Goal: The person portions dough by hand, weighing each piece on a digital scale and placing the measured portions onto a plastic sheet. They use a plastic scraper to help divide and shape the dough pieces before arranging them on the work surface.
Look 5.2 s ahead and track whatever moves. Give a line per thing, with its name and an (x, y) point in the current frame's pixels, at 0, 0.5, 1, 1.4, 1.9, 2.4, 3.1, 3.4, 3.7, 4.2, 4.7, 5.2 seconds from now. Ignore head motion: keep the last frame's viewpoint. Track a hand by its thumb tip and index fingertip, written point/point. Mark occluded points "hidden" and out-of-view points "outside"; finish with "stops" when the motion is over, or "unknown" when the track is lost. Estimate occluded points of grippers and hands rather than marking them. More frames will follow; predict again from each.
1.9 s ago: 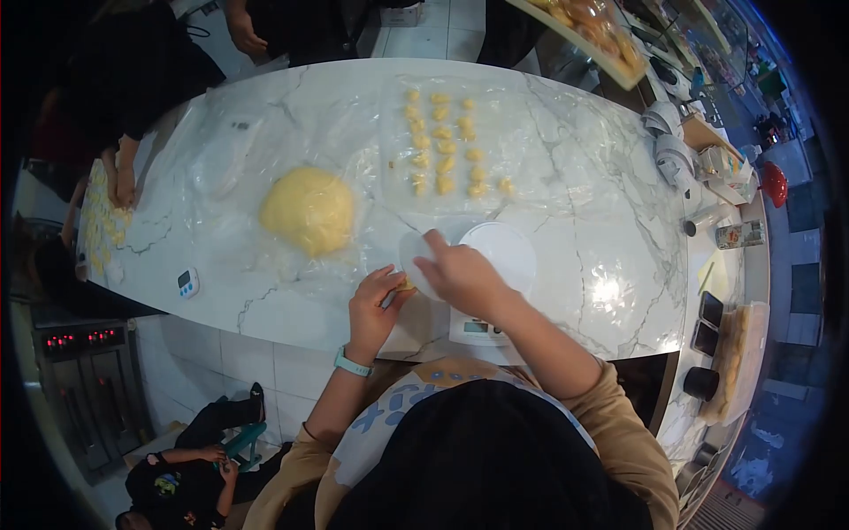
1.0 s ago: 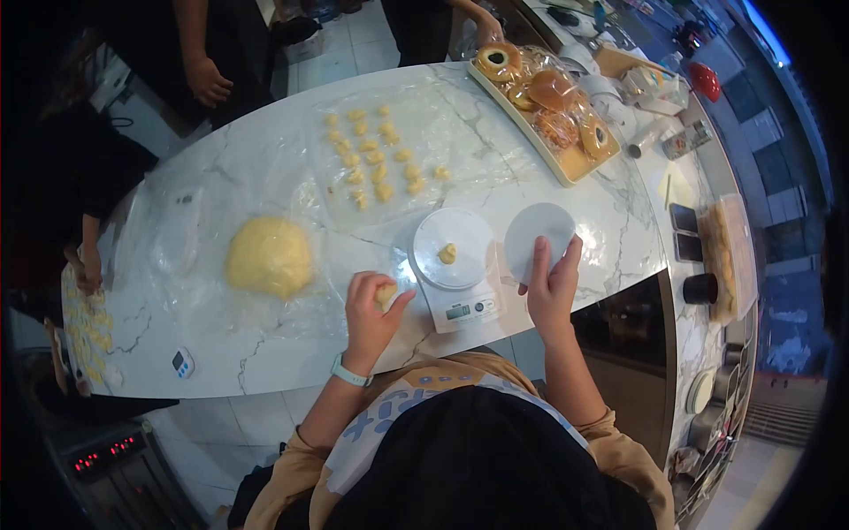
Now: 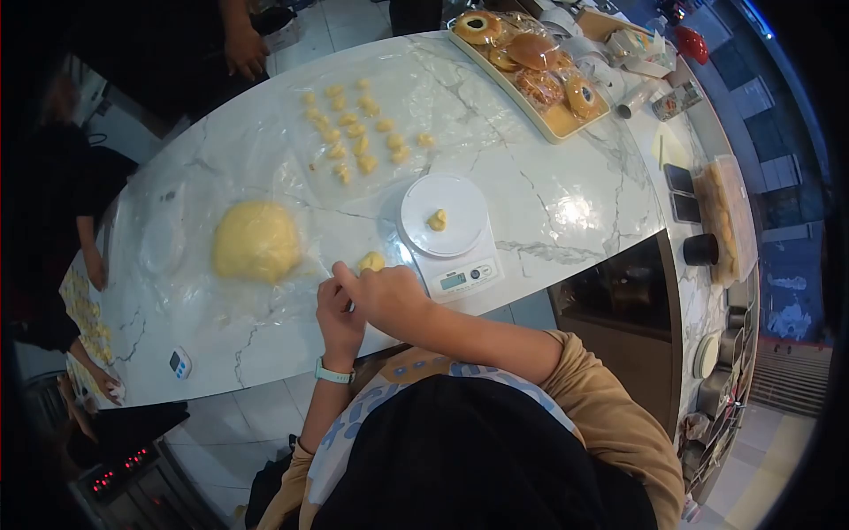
white plastic dough scraper: (332, 274) (373, 286) (351, 268) (419, 234) (572, 201) (503, 189) (503, 189) (503, 189) (429, 177) (371, 267) (529, 195) (479, 198)
small yellow dough piece: (436, 220) (436, 220) (436, 220) (436, 220) (436, 220) (439, 219) (422, 123) stops
small yellow dough piece: (371, 262) (371, 262) (370, 263) (369, 264) hidden hidden (371, 266) (371, 267) (372, 267) (359, 291) (440, 220) (440, 220)
clear plastic sheet: (365, 126) (365, 126) (365, 126) (365, 126) (365, 126) (376, 125) (377, 100) (374, 130) (365, 123) stops
left hand: (366, 292)/(361, 282) (362, 286)/(358, 277) (364, 287)/(359, 280) (363, 272)/(358, 264) (393, 228)/(395, 215) (430, 229)/(432, 212) (417, 128)/(429, 113) (397, 219)/(398, 199) (374, 281)/(360, 257) (361, 284)/(351, 272) (410, 243)/(411, 221) (396, 284)/(386, 270)
right hand: (357, 288)/(349, 267) (401, 285)/(401, 264) (366, 276)/(367, 259) (423, 242)/(430, 223) (579, 191)/(578, 187) (493, 151)/(494, 132) (475, 90)/(477, 90) (486, 141)/(491, 136) (427, 163)/(438, 156) (378, 281)/(382, 256) (523, 196)/(538, 186) (471, 209)/(488, 191)

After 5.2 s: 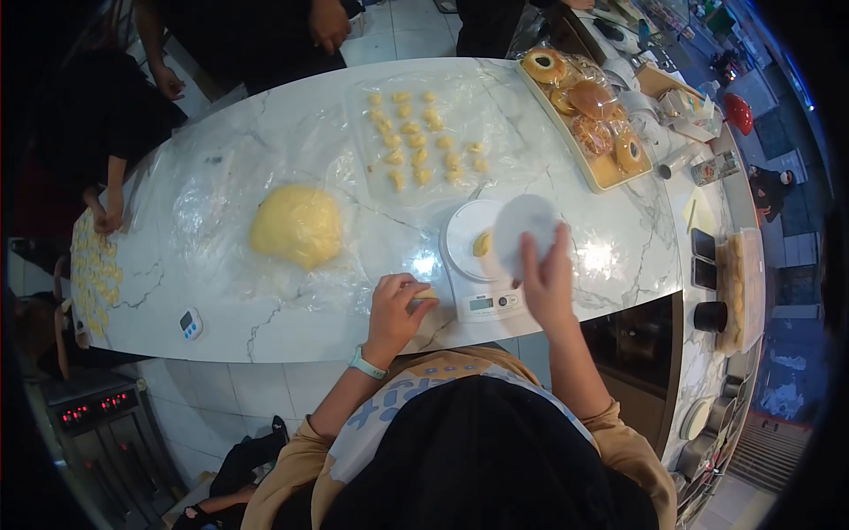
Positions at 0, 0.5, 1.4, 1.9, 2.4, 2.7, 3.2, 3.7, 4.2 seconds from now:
white plastic dough scraper: (524, 233) (407, 290) (617, 271) (586, 241) (406, 295) (477, 288) (596, 273) (595, 270) (625, 265)
small yellow dough piece: (482, 244) (482, 244) (482, 244) (463, 251) (438, 253) (422, 255) (505, 246) stops
left hand: (429, 296)/(423, 281) (398, 303)/(395, 294) (440, 293)/(434, 284) (472, 262)/(469, 249) (406, 321)/(402, 310) (421, 251)/(425, 245) (417, 306)/(412, 303) (429, 300)/(425, 286) (421, 300)/(412, 287)
right hand: (517, 242)/(533, 229) (416, 307)/(423, 284) (622, 268)/(624, 263) (589, 239)/(591, 232) (416, 314)/(422, 293) (473, 304)/(485, 280) (600, 270)/(603, 265) (602, 270)/(604, 264) (631, 264)/(634, 259)

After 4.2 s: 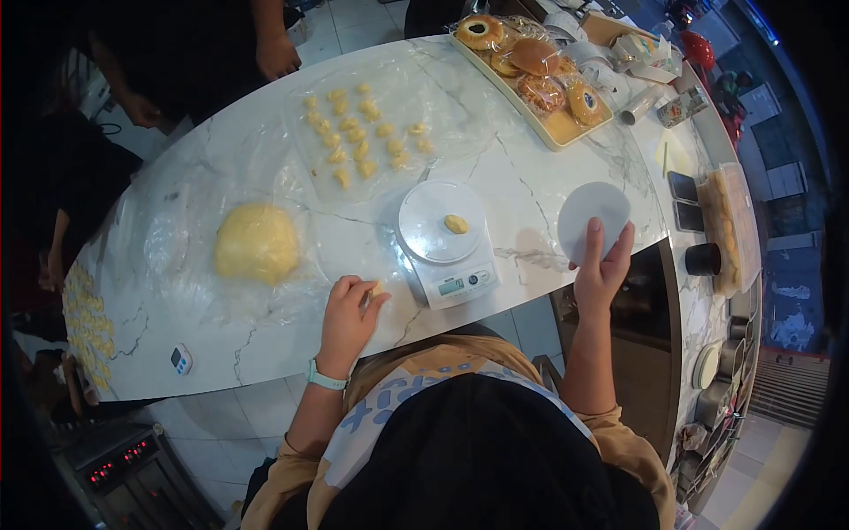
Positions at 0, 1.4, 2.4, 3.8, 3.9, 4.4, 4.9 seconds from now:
white plastic dough scraper: (593, 221) (471, 91) (573, 158) (204, 274) (208, 279) (222, 273) (237, 277)
small yellow dough piece: (375, 289) (450, 227) stops
clear plastic sheet: (367, 132) (379, 103) (365, 125) stops
large clear plastic sheet: (252, 240) (252, 240) (252, 240) (238, 227) (239, 235) (251, 235) (251, 235)
left hand: (384, 295)/(373, 283) (405, 137)/(412, 125) (402, 266)/(367, 241) (229, 282)/(219, 274) (232, 284)/(222, 277) (252, 294)/(239, 286) (265, 299)/(255, 283)
right hand: (597, 219)/(600, 213) (480, 83)/(468, 87) (581, 153)/(574, 146) (217, 276)/(211, 264) (221, 280)/(213, 269) (241, 281)/(229, 267) (253, 277)/(248, 268)

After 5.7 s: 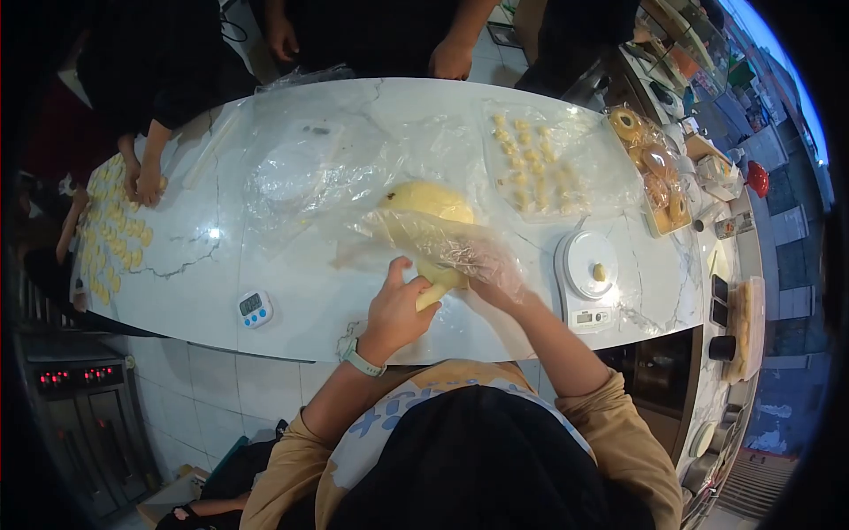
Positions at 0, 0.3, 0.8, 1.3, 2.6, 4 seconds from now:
white plastic dough scraper: hidden hidden (626, 298) (679, 301) (692, 291) (716, 339)
long strip of yellow dough: (434, 291) (434, 287) (530, 315) (523, 285) (511, 290) (511, 290)
clear plastic sheet: (547, 162) (547, 162) (547, 162) (547, 162) (547, 162) (564, 151)
left hand: (439, 302)/(429, 285) (442, 295)/(431, 277) (544, 325)/(532, 307) (530, 316)/(524, 282) (471, 254)/(483, 217) (577, 139)/(571, 129)
right hand: (463, 272)/(450, 256) (477, 283)/(470, 263) (624, 300)/(627, 292) (683, 301)/(680, 297) (695, 291)/(697, 284) (719, 339)/(718, 334)

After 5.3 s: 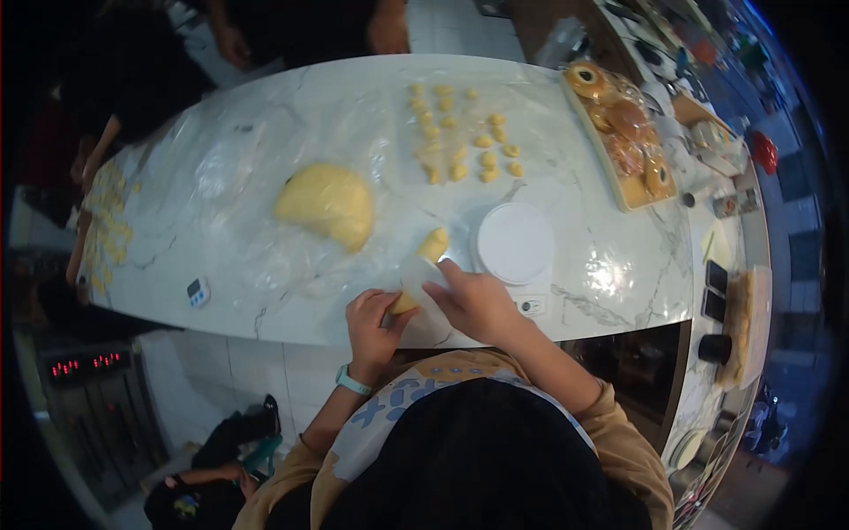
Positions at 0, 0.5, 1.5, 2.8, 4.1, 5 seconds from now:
white plastic dough scraper: (423, 280) (392, 314) (625, 298) (639, 303) (545, 280) (433, 289)
long strip of yellow dough: (419, 273) (417, 271) (430, 255) hidden (429, 244) (429, 244)
small yellow dough ball: (401, 303) (378, 330) (516, 246) (516, 246) (510, 243) (510, 249)
left hand: (410, 311)/(394, 296) (386, 328)/(378, 319) (433, 280)/(431, 246) (470, 238)/(479, 201) (485, 241)/(490, 233) (431, 315)/(430, 307)
right hand: (440, 287)/(451, 278) (396, 327)/(405, 312) (632, 295)/(627, 293) (647, 300)/(641, 295) (537, 292)/(550, 288) (443, 311)/(451, 293)

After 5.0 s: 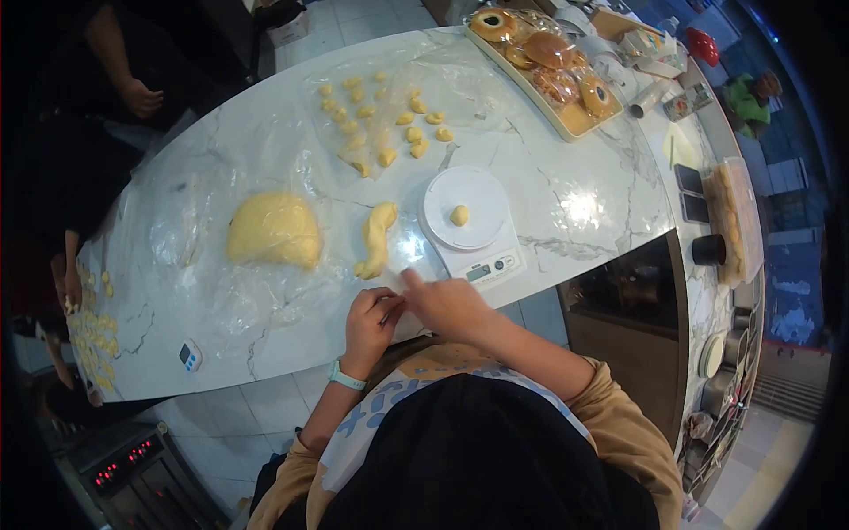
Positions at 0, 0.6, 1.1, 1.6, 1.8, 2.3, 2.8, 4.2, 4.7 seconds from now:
white plastic dough scraper: (395, 280) (584, 229) (607, 242) (589, 265) (591, 267) (646, 211) (651, 186) (501, 211) (590, 225)
small yellow dough ball: (459, 216) (459, 216) (459, 216) (459, 216) (459, 216) (470, 152) (464, 131) stops
small yellow dough piece: hidden hidden hidden hidden hidden hidden hidden (426, 226) (477, 216)
left hand: (404, 305)/(400, 298) (408, 263)/(407, 256) (406, 297)/(407, 289) (355, 286)/(356, 276) (355, 262)/(356, 256) (474, 164)/(475, 149) (460, 137)/(455, 114) (416, 232)/(426, 218) (348, 275)/(340, 260)
right hand: (412, 298)/(414, 278) (575, 237)/(579, 235) (604, 247)/(605, 248) (584, 270)/(586, 268) (590, 270)/(586, 266) (651, 211)/(642, 211) (658, 186)/(649, 187) (491, 224)/(497, 219) (591, 226)/(586, 225)

